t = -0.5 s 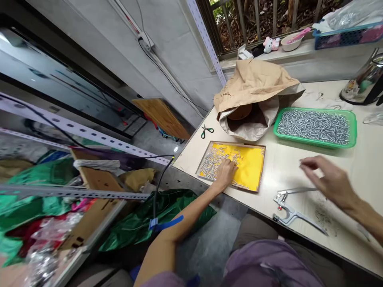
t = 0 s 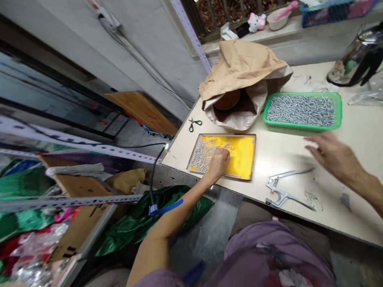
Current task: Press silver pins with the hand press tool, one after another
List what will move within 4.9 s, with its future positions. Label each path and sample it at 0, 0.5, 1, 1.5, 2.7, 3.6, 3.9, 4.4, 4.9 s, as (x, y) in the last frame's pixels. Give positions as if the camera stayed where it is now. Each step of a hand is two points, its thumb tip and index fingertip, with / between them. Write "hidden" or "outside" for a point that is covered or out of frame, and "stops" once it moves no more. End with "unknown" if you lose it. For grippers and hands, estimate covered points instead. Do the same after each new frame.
silver hand press tool: (282, 192) (284, 191) (284, 191) (285, 191) (286, 193) (303, 194) (302, 191) (286, 187) (281, 186)
silver pin: hidden hidden (266, 191) (270, 196) (269, 198) hidden hidden hidden hidden
left hand: (227, 155)/(229, 158) (257, 188)/(260, 191) (265, 193)/(263, 193) (274, 197)/(268, 198) (271, 198)/(268, 200) (300, 202)/(307, 189) (305, 193)/(297, 190) (307, 214)/(311, 197) (310, 239)/(310, 224)
right hand: (309, 148)/(299, 141) (292, 198)/(288, 198) (292, 198)/(289, 200) (294, 199)/(289, 202) (295, 197)/(290, 176) (305, 202)/(304, 189) (303, 191)/(307, 192) (308, 182)/(304, 173) (271, 190)/(274, 194)

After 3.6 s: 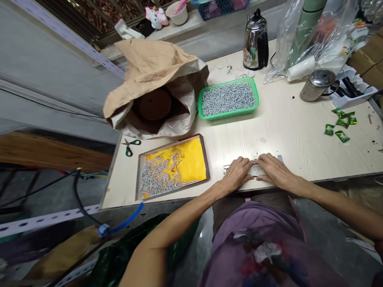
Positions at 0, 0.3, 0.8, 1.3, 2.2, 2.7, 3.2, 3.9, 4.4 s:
silver hand press tool: (250, 169) (250, 166) (237, 169) (234, 171) stops
silver pin: hidden hidden hidden hidden hidden (206, 169) (216, 175) (228, 182) (228, 185)
left hand: (253, 176)/(255, 163) (254, 167)/(249, 167) (260, 183)/(258, 168) (266, 201)/(265, 189) (176, 153)/(180, 156) (203, 168)/(204, 168) (221, 179)/(224, 180) (230, 179)/(227, 184) (231, 184)/(229, 186)
right hand: (256, 174)/(252, 164) (252, 166)/(256, 165) (252, 157)/(249, 151) (227, 178)/(231, 179) (238, 79)/(237, 82) (241, 174)/(238, 171) (245, 173)/(246, 175) (248, 172)/(248, 177) (244, 177)/(240, 163)

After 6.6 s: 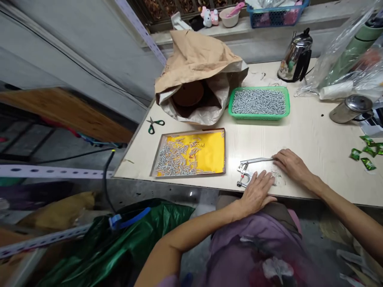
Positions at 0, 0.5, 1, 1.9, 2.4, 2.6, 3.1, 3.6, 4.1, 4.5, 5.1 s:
left hand: (276, 198)/(275, 179) (280, 200)/(280, 183) (280, 201)/(278, 183) (237, 174)/(239, 178) (235, 122)/(235, 124) (227, 116)/(229, 116) (220, 136)/(220, 137) (218, 137)/(220, 141) (216, 144)/(217, 147) (213, 146)/(214, 149) (247, 176)/(242, 182)
right hand: (274, 159)/(272, 157) (242, 181)/(240, 182) (239, 178)/(235, 174) (268, 178)/(264, 178) stops

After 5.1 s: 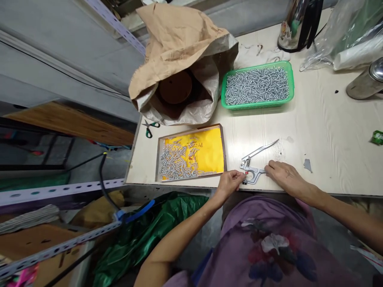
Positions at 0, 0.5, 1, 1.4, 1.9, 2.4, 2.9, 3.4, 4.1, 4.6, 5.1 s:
silver hand press tool: (255, 167) (255, 167) (254, 170) (254, 170) (258, 169) (266, 166) (265, 160) (255, 161) (255, 163) stops
left hand: (249, 173)/(245, 179) (249, 177)/(244, 180) (250, 180)/(243, 183) (250, 180)/(243, 185) (259, 178)/(257, 169) (269, 172)/(273, 159) (269, 160)/(267, 160) (279, 183)/(278, 166) (281, 197)/(282, 182) (196, 148)/(199, 145) (192, 140)/(196, 142)
right hand: (270, 171)/(268, 175) (268, 173)/(267, 174) (267, 178)/(258, 151) (265, 175)/(262, 149) (267, 173)/(267, 162) (276, 170)/(269, 157) (272, 156)/(274, 160) (273, 149)/(272, 146) (244, 170)/(248, 173) (237, 78)/(240, 80) (264, 153)/(262, 156)

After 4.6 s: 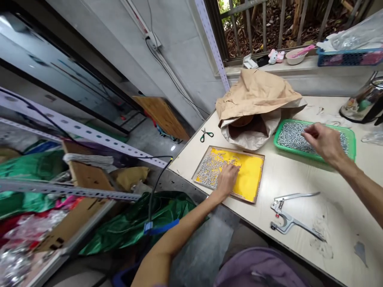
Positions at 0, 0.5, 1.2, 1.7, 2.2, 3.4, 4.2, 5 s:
silver hand press tool: (288, 216) (288, 216) (289, 214) (291, 214) (289, 214) (308, 226) (292, 219) (289, 223)
left hand: (237, 170)/(240, 168) (234, 160)/(236, 163) (281, 220)/(273, 223) (277, 221)/(274, 224) (274, 220)/(269, 225) (306, 227)/(300, 223) (320, 282)/(317, 254) (235, 169)/(237, 171)
right hand: (301, 133)/(303, 134) (310, 209)/(304, 210) (307, 227)/(303, 232) (302, 229)/(303, 201) (302, 224)/(305, 209) (313, 226)/(309, 229) (278, 219)/(277, 221) (306, 147)/(300, 147)

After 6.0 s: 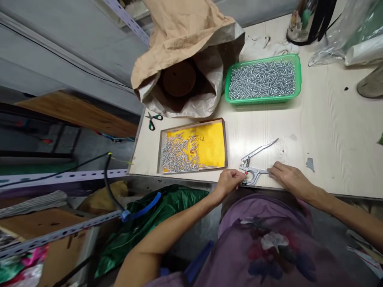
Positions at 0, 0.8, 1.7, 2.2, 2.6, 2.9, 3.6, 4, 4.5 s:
silver hand press tool: (255, 167) (256, 168) (266, 167) (267, 166) (253, 169) (251, 169) (250, 171) (250, 171) (253, 167)
left hand: (248, 175)/(245, 179) (248, 177)/(244, 181) (267, 173)/(269, 163) (269, 170)/(268, 161) (281, 197)/(280, 177) (281, 201)/(280, 183) (196, 144)/(199, 147) (193, 146)/(197, 149) (241, 173)/(240, 176)
right hand: (270, 173)/(269, 175) (269, 173)/(264, 146) (273, 170)/(270, 167) (273, 167)/(270, 165) (272, 151)/(268, 145) (248, 171)/(246, 171) (240, 82)/(237, 83) (251, 102)/(246, 101) (265, 174)/(261, 172)

